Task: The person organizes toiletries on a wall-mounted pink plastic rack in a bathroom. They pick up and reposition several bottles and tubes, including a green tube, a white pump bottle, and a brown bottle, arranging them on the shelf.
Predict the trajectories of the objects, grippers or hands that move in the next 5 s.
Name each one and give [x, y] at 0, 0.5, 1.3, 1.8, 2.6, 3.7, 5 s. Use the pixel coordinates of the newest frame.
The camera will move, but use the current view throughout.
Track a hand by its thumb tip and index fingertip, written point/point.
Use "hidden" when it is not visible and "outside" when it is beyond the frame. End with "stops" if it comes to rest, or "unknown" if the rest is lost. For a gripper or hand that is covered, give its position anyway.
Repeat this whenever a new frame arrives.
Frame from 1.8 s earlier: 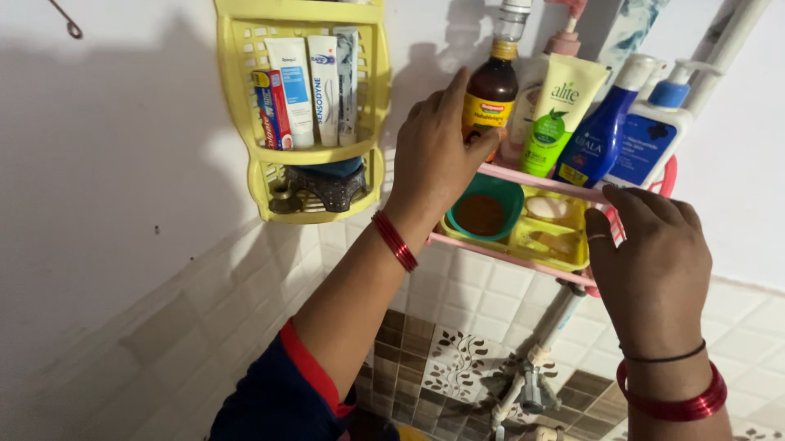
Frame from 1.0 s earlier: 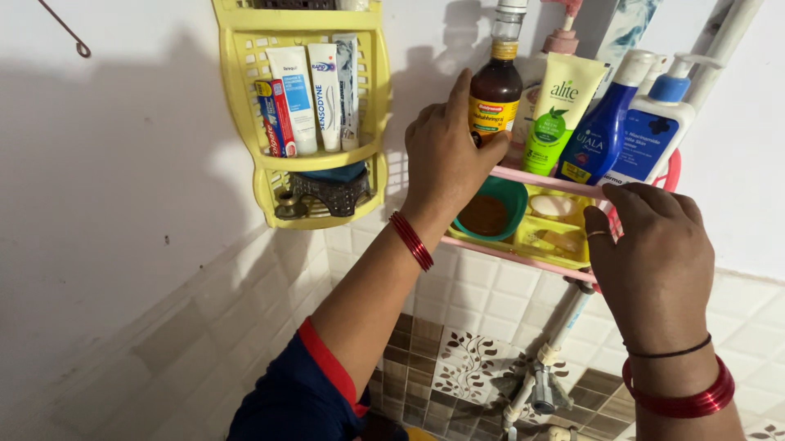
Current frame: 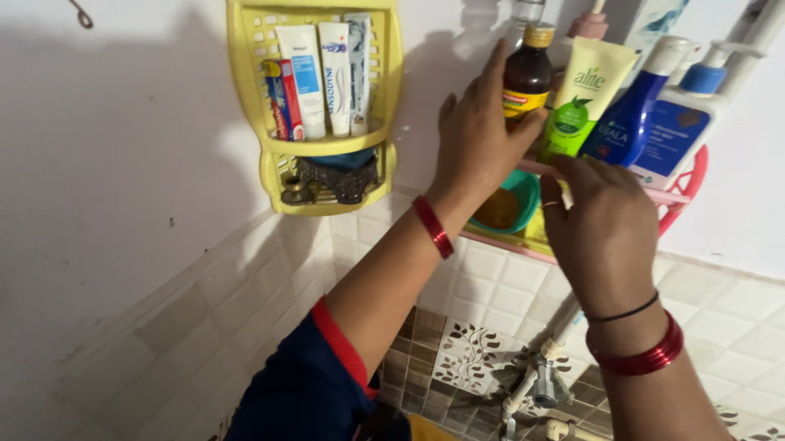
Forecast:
brown hair oil bottle with yellow label: [525, 87] [536, 79] [547, 79] [552, 96] [542, 101] [541, 90] [539, 81]
green Alite tube: [580, 100] [580, 100] [580, 100] [580, 100] [580, 100] [596, 104] [594, 92]
left hand: [543, 116]/[498, 40] [545, 114]/[502, 39] [560, 98]/[532, 58] [568, 107]/[545, 80] [559, 109]/[531, 87] [556, 113]/[518, 45] [549, 113]/[512, 39]
right hand: [548, 182]/[553, 164] [558, 169]/[562, 157] [603, 162]/[599, 155] [619, 158]/[618, 156] [623, 164]/[621, 157] [610, 155]/[612, 139] [606, 124]/[643, 75]

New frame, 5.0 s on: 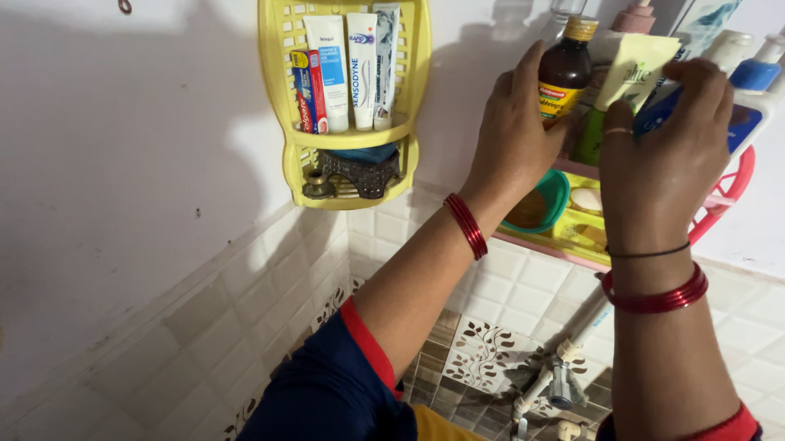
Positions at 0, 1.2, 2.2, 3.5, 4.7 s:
right hand: [630, 128]/[672, 80] [590, 125]/[623, 127] [648, 164]/[690, 144] [599, 149]/[624, 150] [732, 174]/outside

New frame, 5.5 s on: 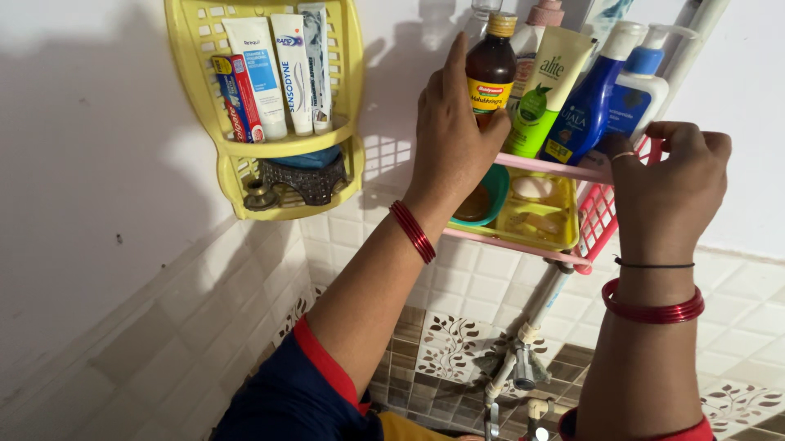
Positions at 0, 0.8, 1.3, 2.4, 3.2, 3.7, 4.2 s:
brown hair oil bottle with yellow label: [489, 78] [488, 81] [490, 77] [489, 80] [488, 77] [476, 61] [478, 73]
left hand: [501, 111]/[459, 36] [499, 111]/[456, 38] [500, 107]/[455, 32] [501, 111]/[459, 40] [502, 109]/[459, 37] [497, 88]/[446, 21] [490, 103]/[454, 30]
right hand: [622, 145]/[656, 140] [589, 150]/[603, 150] [598, 140]/[612, 146] [532, 138]/[551, 144] [602, 145]/[623, 137] [594, 148]/[611, 142] [592, 148]/[610, 142]

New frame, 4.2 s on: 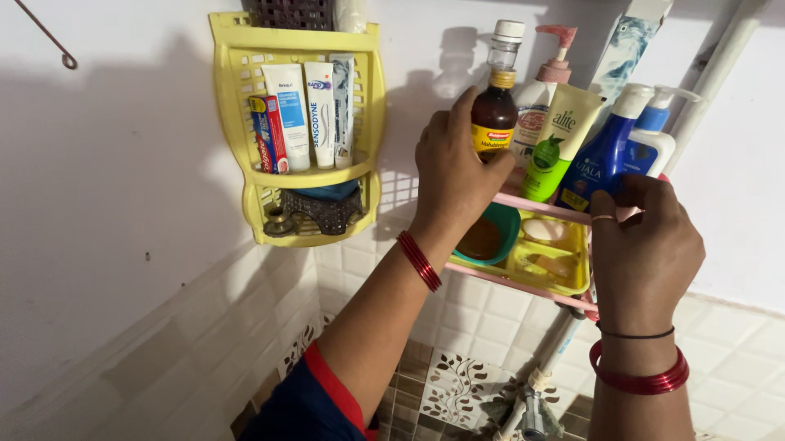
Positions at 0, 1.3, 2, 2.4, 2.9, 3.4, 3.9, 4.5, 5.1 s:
brown hair oil bottle with yellow label: [493, 124] [501, 133] [505, 135] stops
clear mouthwash bottle with white cap: [500, 59] [500, 59] [500, 59] [482, 92] [474, 95] [466, 84] [427, 132] [580, 241] [640, 230]
left hand: [504, 152]/[472, 86] [516, 162]/[475, 95] [493, 86]/[478, 54] [481, 112]/[489, 81] [482, 107]/[477, 82] [475, 76]/[453, 48] [429, 112]/[421, 94] [559, 234]/[561, 190] [523, 166]/[486, 102]
right hand: [604, 199]/[622, 195] [658, 195]/[665, 183] [652, 184]/[663, 180] [652, 192]/[663, 185] [650, 196]/[662, 184] [644, 197]/[658, 188] [650, 207]/[664, 193] [579, 256]/[581, 224] [634, 248]/[649, 224]

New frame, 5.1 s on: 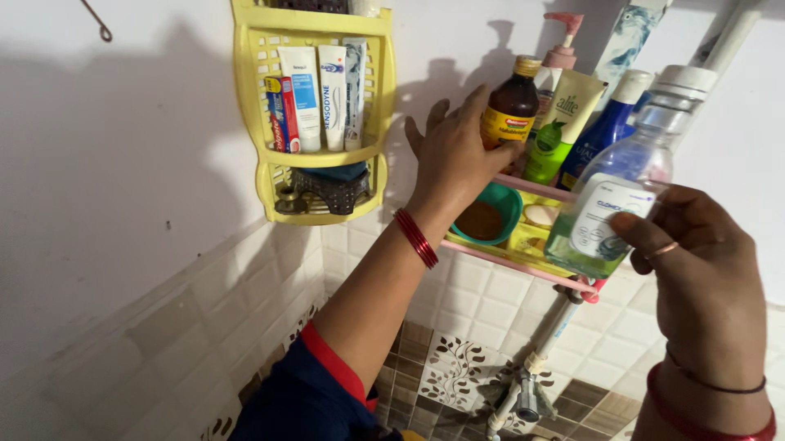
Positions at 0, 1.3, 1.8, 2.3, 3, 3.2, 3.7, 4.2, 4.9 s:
brown hair oil bottle with yellow label: [509, 115] [481, 79] stops
clear mouthwash bottle with white cap: [619, 190] [569, 189] [488, 168] [508, 112] [509, 109] [505, 107] [498, 116] [499, 112] [493, 114]
blue Ujala bottle: [606, 126] [606, 126] [606, 126] [606, 126] [606, 126] [606, 126] [606, 126] [606, 126] [628, 141]
left hand: [521, 148]/[486, 85] [533, 193]/[540, 176] [485, 183]/[480, 177] [509, 126]/[503, 114] [501, 130]/[493, 85] [499, 124]/[483, 77] [492, 139]/[478, 95] [489, 137]/[473, 81] [552, 184]/[538, 129]
right hand: [624, 225]/[640, 203] [576, 222]/[591, 190] [569, 220]/[568, 187] [604, 221]/[607, 193] [605, 219]/[605, 193] [612, 220]/[614, 193] [627, 211]/[634, 185] [638, 198]/[650, 184] [608, 180]/[630, 166]

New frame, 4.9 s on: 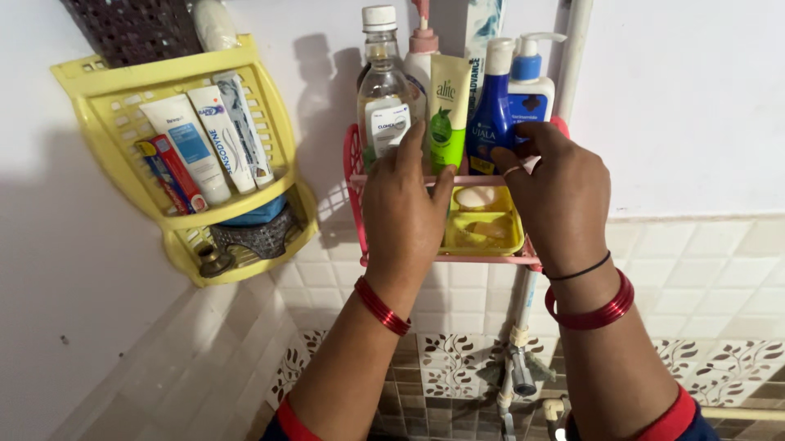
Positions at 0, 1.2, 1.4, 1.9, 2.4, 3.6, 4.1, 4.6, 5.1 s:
blue Ujala bottle: [492, 118] [479, 117] [483, 122] [475, 124] [484, 120] stops
left hand: [452, 170]/[420, 121] [444, 168]/[417, 154] [449, 170]/[419, 153] [454, 167]/[422, 150] [461, 162]/[429, 154] [456, 159]/[424, 156] stops
right hand: [502, 153]/[517, 135] [496, 158]/[503, 138] [495, 157]/[504, 141] [487, 162]/[507, 139] [498, 154]/[517, 131] [536, 136]/[538, 90] [527, 140]/[542, 111] [495, 153]/[506, 121] [489, 157]/[503, 124]

